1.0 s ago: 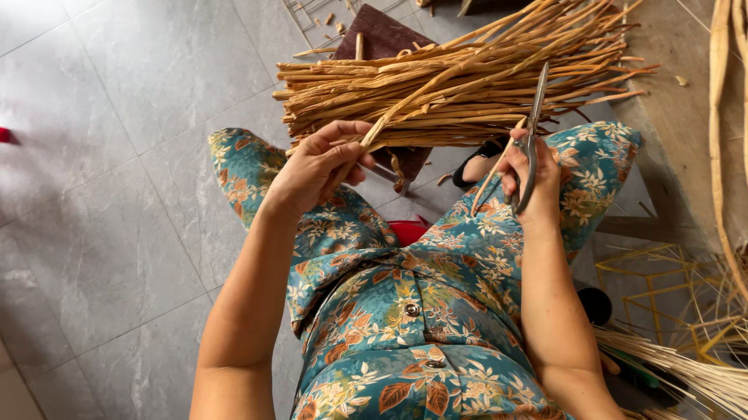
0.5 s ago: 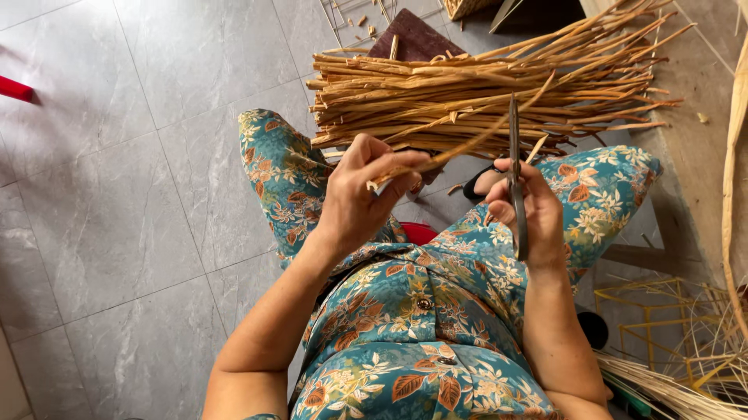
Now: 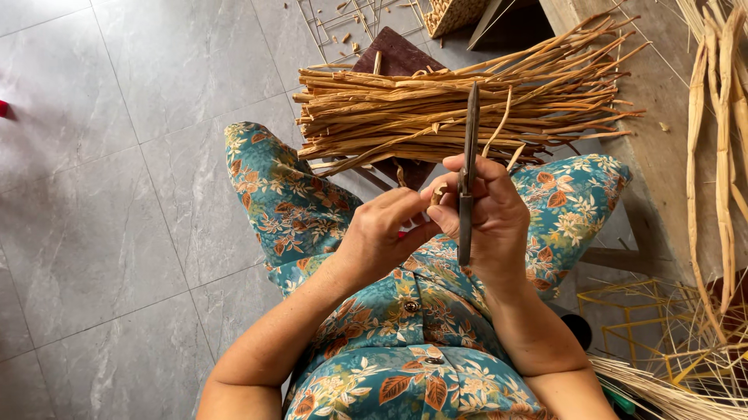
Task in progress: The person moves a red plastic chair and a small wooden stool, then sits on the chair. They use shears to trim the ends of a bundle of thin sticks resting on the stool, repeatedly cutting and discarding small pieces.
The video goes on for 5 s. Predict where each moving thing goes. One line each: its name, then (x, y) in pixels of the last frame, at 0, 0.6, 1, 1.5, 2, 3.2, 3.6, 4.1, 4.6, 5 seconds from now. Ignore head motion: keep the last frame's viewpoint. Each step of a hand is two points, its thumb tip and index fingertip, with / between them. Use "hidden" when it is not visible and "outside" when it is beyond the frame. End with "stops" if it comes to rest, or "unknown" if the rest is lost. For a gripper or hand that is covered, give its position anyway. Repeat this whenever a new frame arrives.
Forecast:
metal shears: (466, 181) (440, 204) (432, 203) (462, 196) (475, 180) (507, 191) (494, 186) (675, 192) outside (716, 259)
dried tan stalk: (450, 208) (427, 235) (426, 242) (424, 232) (414, 215) (386, 173) (390, 186) (518, 198) outside hidden
left hand: (437, 226)/(431, 203) (413, 202)/(411, 186) (417, 205)/(416, 195) (393, 196)/(397, 182) (333, 216)/(375, 217) (389, 181)/(402, 178) (399, 199)/(406, 201) (369, 238)/(369, 229) (364, 209)/(368, 193) (366, 167)/(364, 152)
right hand: (434, 210)/(454, 162) (415, 261)/(440, 188) (414, 260)/(439, 193) (438, 221)/(442, 191) (430, 201)/(440, 179) (482, 211)/(489, 172) (494, 192)/(472, 180) (628, 184)/(651, 171) outside outside

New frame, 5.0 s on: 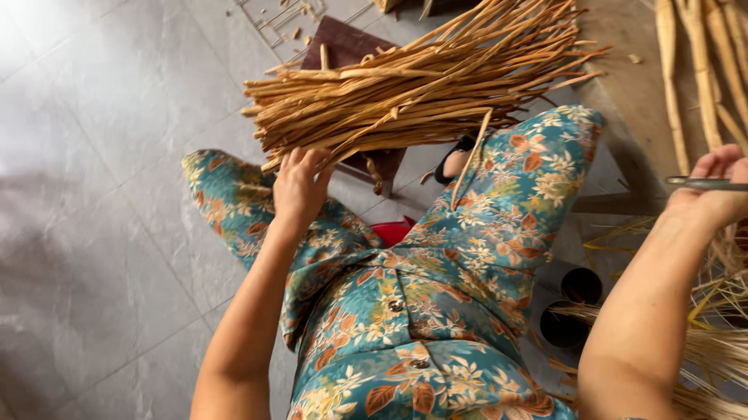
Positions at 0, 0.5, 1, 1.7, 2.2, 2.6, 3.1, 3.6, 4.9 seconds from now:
metal shears: (709, 183) (563, 150) (501, 156) (495, 157) (480, 153) (382, 207) (354, 224) (349, 224) (379, 226)
dried tan stalk: hidden hidden hidden (440, 103) (336, 148) (380, 145) (377, 185) (357, 285) (296, 271)
left hand: (332, 166)/(327, 151) (322, 145)/(315, 144) (307, 146)/(305, 138) (300, 170)/(312, 158) (248, 225)/(249, 202) (308, 200)/(314, 182) (308, 223)/(308, 206) (317, 224)/(318, 208) (54, 256)/(97, 250)
right hand: outside (536, 151)/(550, 139) (479, 160)/(486, 148) (475, 162)/(481, 149) (460, 163)/(465, 141) (373, 262)/(381, 186) (352, 279)/(350, 197) (350, 270)/(347, 202) (376, 248)/(374, 220)

